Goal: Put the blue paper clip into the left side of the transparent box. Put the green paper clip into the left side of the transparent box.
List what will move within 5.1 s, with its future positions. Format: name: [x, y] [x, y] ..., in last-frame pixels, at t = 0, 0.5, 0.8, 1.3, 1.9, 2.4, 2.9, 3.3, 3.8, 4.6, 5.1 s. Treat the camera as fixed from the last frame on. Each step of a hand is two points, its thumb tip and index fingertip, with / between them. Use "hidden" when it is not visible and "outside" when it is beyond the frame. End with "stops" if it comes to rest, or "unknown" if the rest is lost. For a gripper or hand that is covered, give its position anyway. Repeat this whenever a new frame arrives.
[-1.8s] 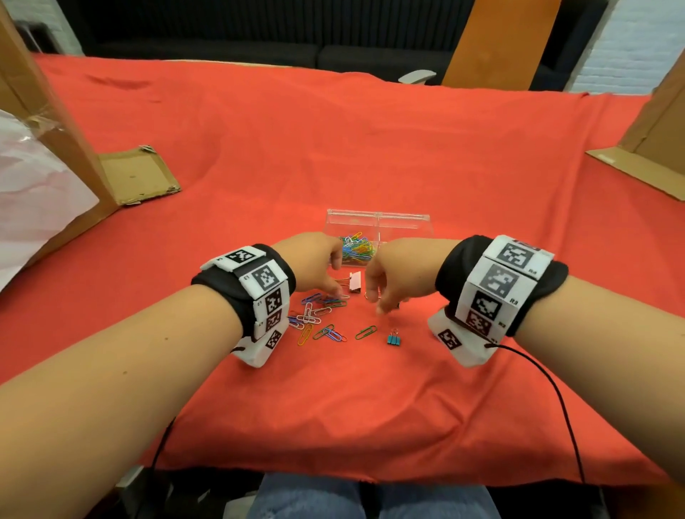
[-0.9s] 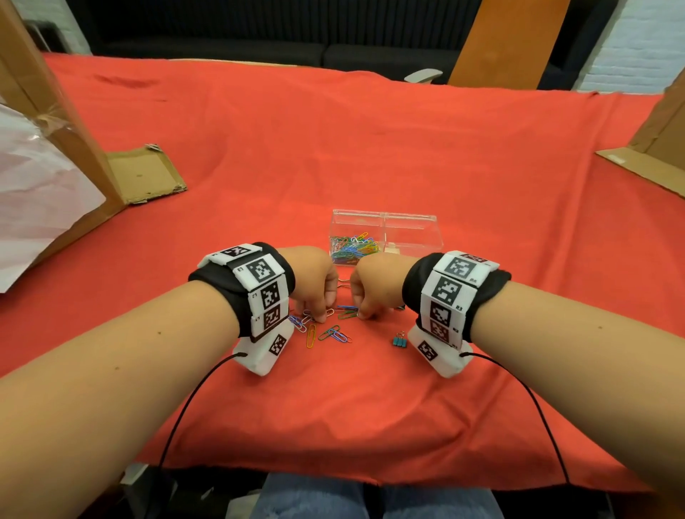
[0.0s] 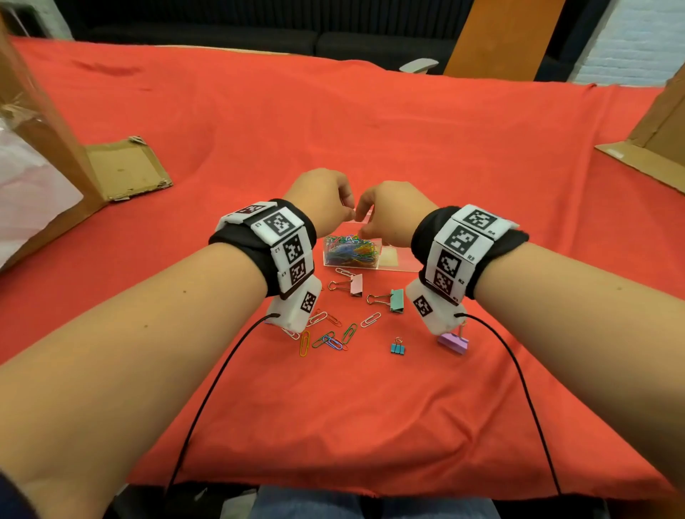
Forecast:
green paper clip: [322, 339] [322, 339] [322, 339] [329, 336] [338, 332] [339, 330] [339, 330] [339, 330] [350, 331] [368, 333] [375, 332]
blue paper clip: [335, 344] [335, 344] [335, 344] [329, 336] [347, 322] [346, 322] [346, 322] [346, 322] [338, 327] [373, 326] [377, 328]
white paper clip: [317, 319] [317, 319] [317, 319] [323, 318] [330, 317] [327, 317] [327, 317] hidden hidden [361, 324] [366, 331]
left hand: [352, 213]/[349, 208] [311, 297]/[320, 281] [311, 315]/[319, 299] [317, 334]/[312, 319] [313, 311]/[323, 310] [345, 217]/[350, 211] [342, 302]/[326, 287] [334, 329]/[325, 309] [329, 327]/[326, 321] [355, 329]/[362, 317] [357, 334]/[356, 328]
right hand: [360, 230]/[359, 221] [361, 274]/[359, 272] [336, 297]/[327, 287] [330, 347]/[329, 311] [358, 315]/[358, 307] [367, 215]/[367, 216] [380, 307]/[367, 301] [380, 327]/[378, 315] [340, 342]/[346, 318] [375, 333]/[376, 315] [383, 333]/[383, 322]

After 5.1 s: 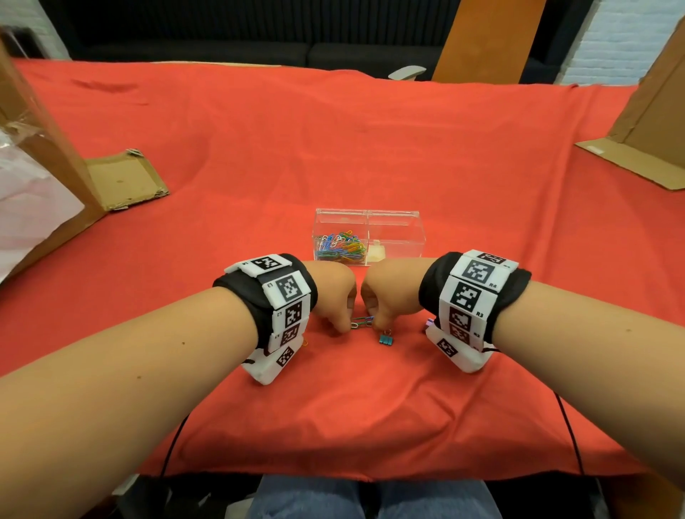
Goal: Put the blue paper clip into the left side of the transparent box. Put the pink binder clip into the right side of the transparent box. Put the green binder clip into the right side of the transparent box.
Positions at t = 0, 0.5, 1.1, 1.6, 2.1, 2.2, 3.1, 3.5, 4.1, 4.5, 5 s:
pink binder clip: [345, 288] [345, 288] [345, 288] [345, 288] [345, 288] [345, 288] [345, 288] [346, 292] [386, 215] [384, 228] [380, 245]
green binder clip: [388, 295] [388, 295] [388, 295] [388, 295] [388, 295] [388, 295] [388, 295] [393, 291] [426, 205] [411, 229] [399, 246]
green paper clip: [362, 322] [344, 223] hidden hidden hidden hidden hidden hidden hidden hidden hidden
blue paper clip: [366, 320] [352, 225] hidden hidden hidden hidden hidden hidden hidden hidden hidden
white paper clip: [284, 327] [284, 327] [284, 327] [283, 329] [288, 335] [301, 332] hidden hidden hidden hidden hidden
left hand: [346, 326]/[346, 321] [331, 229]/[329, 225] [270, 318]/[283, 300] [259, 327]/[267, 316] [264, 327]/[269, 318] [270, 325]/[274, 316] [336, 261]/[348, 259] [334, 309]/[358, 291] [393, 229]/[389, 208] [407, 236]/[388, 224] [393, 318]/[399, 304]
right hand: [371, 324]/[372, 315] [355, 232]/[361, 225] [313, 307]/[320, 295] [292, 330]/[312, 329] [296, 334]/[311, 331] [305, 330]/[322, 330] [369, 250]/[366, 245] [392, 304]/[376, 280] [422, 219]/[422, 202] [414, 224]/[412, 220] [431, 296]/[423, 286]

